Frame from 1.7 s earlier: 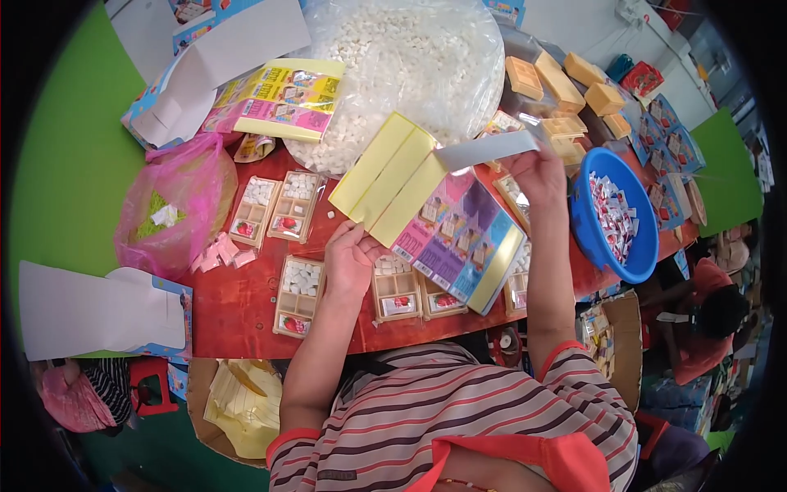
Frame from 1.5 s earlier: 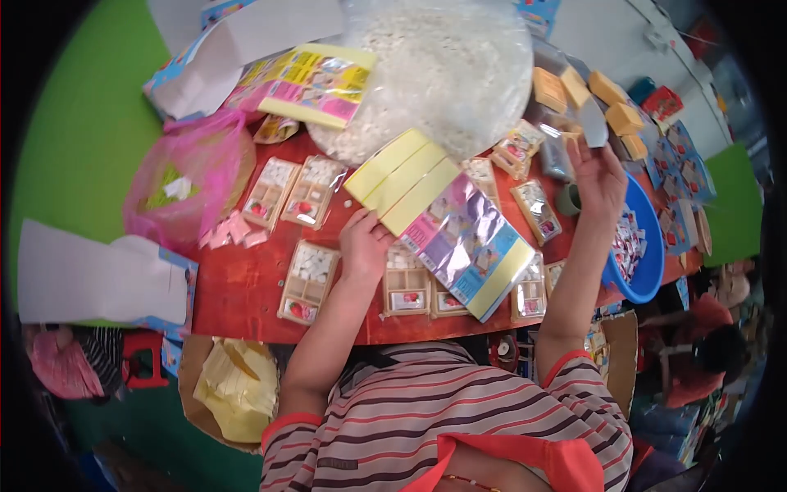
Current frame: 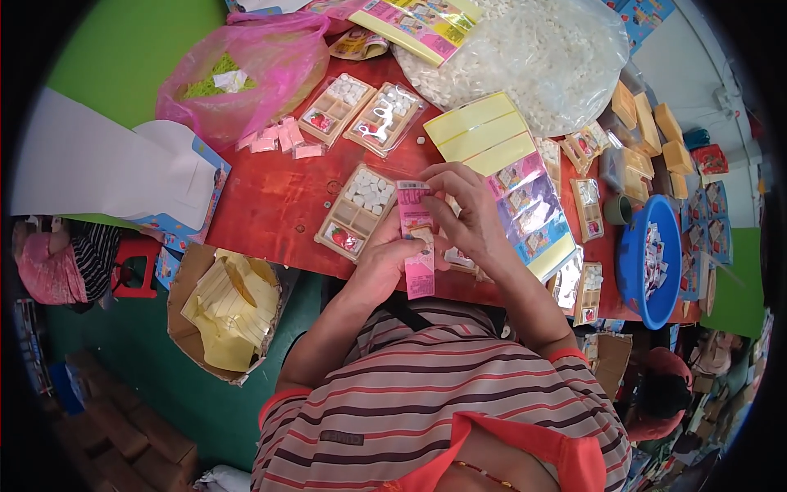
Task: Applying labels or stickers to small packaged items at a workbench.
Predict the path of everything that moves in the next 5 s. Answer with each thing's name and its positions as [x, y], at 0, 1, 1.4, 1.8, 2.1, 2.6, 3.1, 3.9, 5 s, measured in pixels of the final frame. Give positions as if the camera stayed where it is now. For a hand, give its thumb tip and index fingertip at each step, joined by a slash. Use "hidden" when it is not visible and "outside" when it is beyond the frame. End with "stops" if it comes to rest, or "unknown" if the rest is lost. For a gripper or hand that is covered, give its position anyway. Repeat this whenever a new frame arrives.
pink label strip: [417, 239] [444, 214] [398, 193] [354, 202] [352, 205] [351, 210] [350, 211] [357, 212] [359, 215]
left hand: [422, 240]/[431, 209] [370, 240]/[354, 204] [371, 242]/[354, 208] [363, 243]/[357, 222] [354, 242]/[352, 226] [352, 244]/[353, 227] [352, 243]/[347, 228] [355, 247]/[356, 219] [356, 248]/[360, 228]
right hand: [428, 204]/[430, 190] [470, 222]/[473, 219] [424, 198]/[420, 202] [369, 202]/[369, 204] [365, 205]/[366, 206] [365, 207]/[367, 210] [366, 208]/[369, 212] [387, 215]/[385, 207] [384, 188]/[387, 181]

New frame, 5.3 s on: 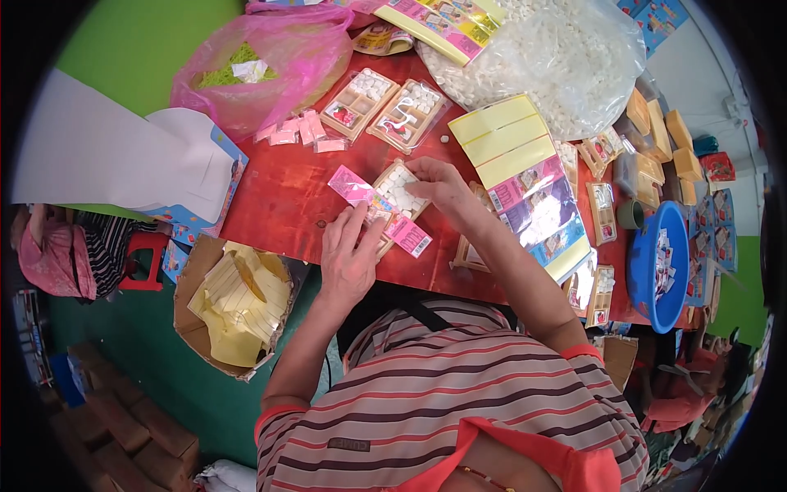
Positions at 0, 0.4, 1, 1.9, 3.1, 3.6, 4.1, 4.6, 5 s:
pink label strip: [380, 210] [390, 238] [372, 239] [399, 284] [339, 223] [278, 192] [266, 189] stops
beige candy tray with clear lid: [387, 207] [389, 230] [359, 226] [377, 286] [337, 218] [280, 188] [272, 188] stops
purple label strip: [535, 204] [535, 204] [535, 204] [535, 204] [535, 204] [535, 204] [531, 206] [543, 195] [548, 188]
left hand: [374, 243]/[380, 219] [371, 235]/[372, 208] [348, 246]/[343, 213] [378, 269]/[382, 274] [323, 244]/[313, 221] [312, 237]/[298, 210] [439, 189]/[446, 185] [480, 188]/[484, 196] [486, 197]/[495, 206]
right hand: [406, 187]/[398, 171] [397, 200]/[384, 181] [420, 225]/[421, 220] [403, 280]/[405, 266] [351, 221]/[343, 213] [331, 213]/[326, 204] [534, 190]/[538, 172] [509, 199]/[515, 191] [501, 215]/[510, 207]

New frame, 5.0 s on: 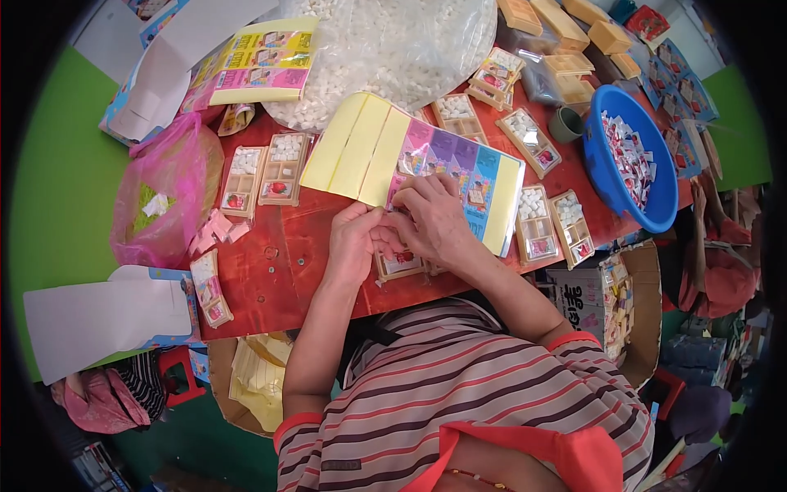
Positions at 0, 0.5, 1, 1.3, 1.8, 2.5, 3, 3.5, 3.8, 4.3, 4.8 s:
yellow backing sheet of colorful labels: [412, 166] [397, 166] [393, 164] [390, 164] [380, 163] [214, 169] [273, 212] stops
pink label strip: [409, 160] [390, 164] [384, 165] [386, 163] [381, 167] [471, 149] [385, 228] [393, 240] [412, 226] [418, 220] [443, 257]
purple label strip: [437, 160] [413, 164] [406, 164] [409, 160] [398, 165] [215, 168] [274, 213] stops
left hand: [376, 207]/[392, 208] [387, 215]/[401, 215] [387, 213]/[401, 214] [376, 208]/[389, 207] [369, 205]/[382, 204] [176, 210]/[178, 204] [389, 231]/[382, 195] [384, 228]/[397, 214] [399, 248]/[411, 239] [406, 263]/[410, 248] [422, 282]/[421, 271]
right hand: [399, 215]/[400, 203] [404, 213]/[407, 209] [404, 210]/[403, 205] [410, 196]/[406, 192] [410, 191]/[407, 192] [507, 144]/[487, 131] [406, 214]/[397, 215] [399, 211]/[397, 198] [434, 196]/[436, 173] [449, 256]/[433, 229] [496, 232]/[497, 198]

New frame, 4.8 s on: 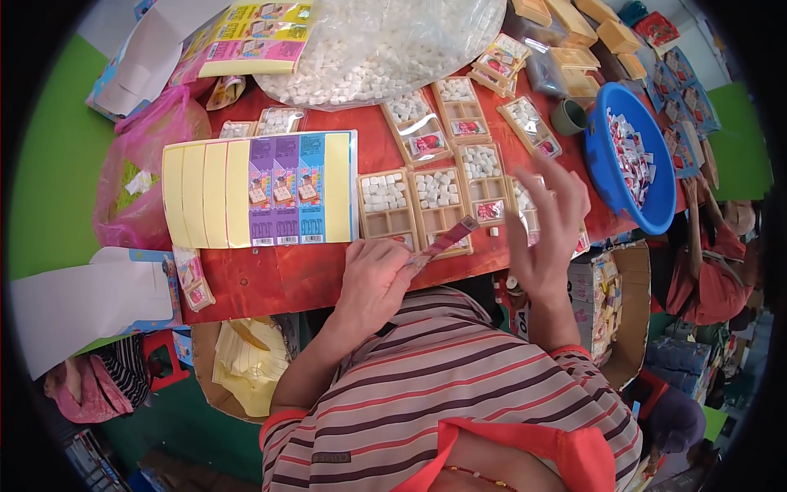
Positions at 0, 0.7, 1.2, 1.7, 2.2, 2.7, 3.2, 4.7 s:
yellow backing sheet of colorful labels: [259, 189] [259, 189] [261, 188] [257, 191] [257, 194] [266, 171] stops
pink label strip: [440, 244] [461, 214] [463, 213] [383, 326] [364, 311] [373, 303] [401, 307] [263, 238]
beige candy tray with clear lid: [387, 212] [387, 212] [387, 212] [387, 212] [387, 212] [387, 212] [390, 209] [325, 270]
purple label strip: [261, 192] [261, 192] [264, 192] [262, 193] [262, 195] [279, 170] stops
left hand: [416, 269]/[416, 257] [408, 253]/[397, 203] [398, 221]/[383, 175] [379, 186]/[368, 158] [376, 181]/[369, 153] [380, 189]/[390, 160] [413, 218]/[397, 166] [381, 296]/[366, 259]
right hand: [499, 221]/[504, 185] [505, 226]/[508, 220] [509, 223]/[510, 221] [407, 303]/[408, 301] [391, 299]/[391, 298] [399, 290]/[401, 289] [428, 287]/[431, 289] [274, 221]/[275, 225]

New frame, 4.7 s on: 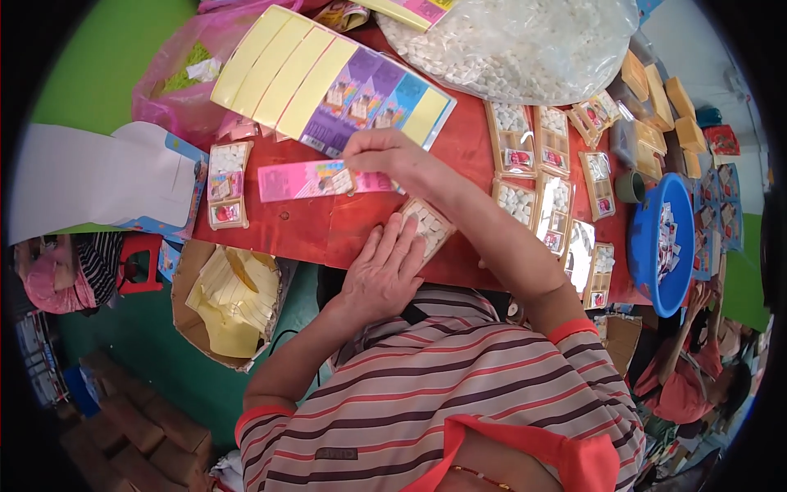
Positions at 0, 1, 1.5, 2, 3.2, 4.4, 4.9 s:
pink label strip: [327, 180] [382, 216] [378, 229] [367, 234] [371, 236] [373, 240] [377, 250]
beige candy tray with clear lid: [416, 239] [382, 225] [374, 232] [377, 233] stops
left hand: [417, 280]/[418, 240] [387, 265]/[384, 242] [384, 267]/[382, 252] [387, 266]/[380, 264] [387, 266]/[390, 245] [384, 270]/[386, 257] [370, 249]/[366, 217]
right hand: [348, 167]/[345, 171] [411, 216]/[408, 219] [403, 223]/[399, 226] [399, 231]/[398, 232] [416, 247]/[413, 229] [405, 211]/[397, 196] [406, 219]/[396, 202]

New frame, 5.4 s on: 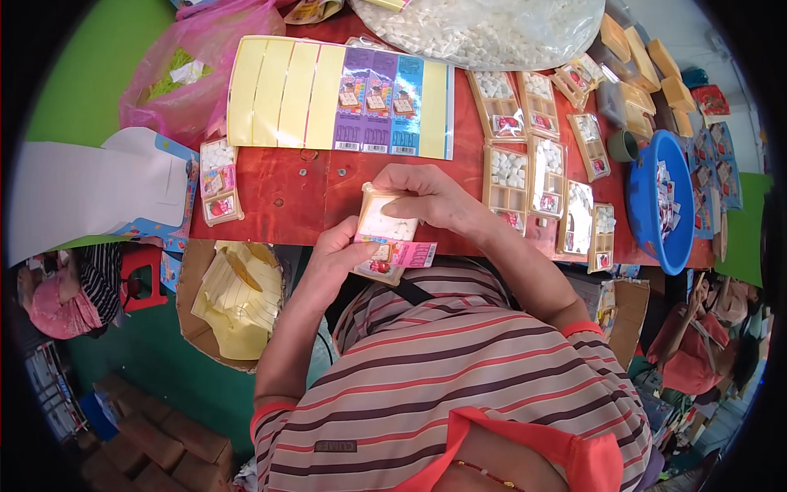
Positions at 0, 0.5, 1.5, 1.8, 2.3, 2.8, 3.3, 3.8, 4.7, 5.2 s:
yellow backing sheet of colorful labels: [339, 96] [339, 96] [339, 96] [339, 96] [339, 96] [339, 96] [341, 100] [340, 105] [341, 117] [341, 104]
pink label strip: [387, 252] [377, 239] [403, 273] [373, 226] [304, 212] [213, 169] stops
beige candy tray with clear lid: [385, 234] [352, 220] [369, 275] [366, 216] [302, 206] [214, 164] stops
purple label strip: [352, 98] [352, 98] [352, 98] [352, 98] [352, 98] [352, 98] [352, 99] [355, 101] [349, 109] [388, 85]
left hand: [375, 244]/[383, 229] [342, 240]/[344, 210] [388, 278]/[385, 262] [363, 243]/[361, 207] [300, 225]/[291, 199] [257, 197]/[229, 172] [286, 188]/[284, 169] [330, 156]/[347, 154] [345, 163]/[361, 161] [329, 159]/[346, 161]
right hand: [386, 212]/[369, 199] [425, 227]/[430, 229] [397, 262]/[398, 247] [396, 223]/[383, 204] [334, 205]/[321, 176] [237, 171]/[239, 157] [385, 136]/[383, 100] [377, 144]/[374, 119] [362, 160]/[368, 160] [438, 86]/[429, 89]

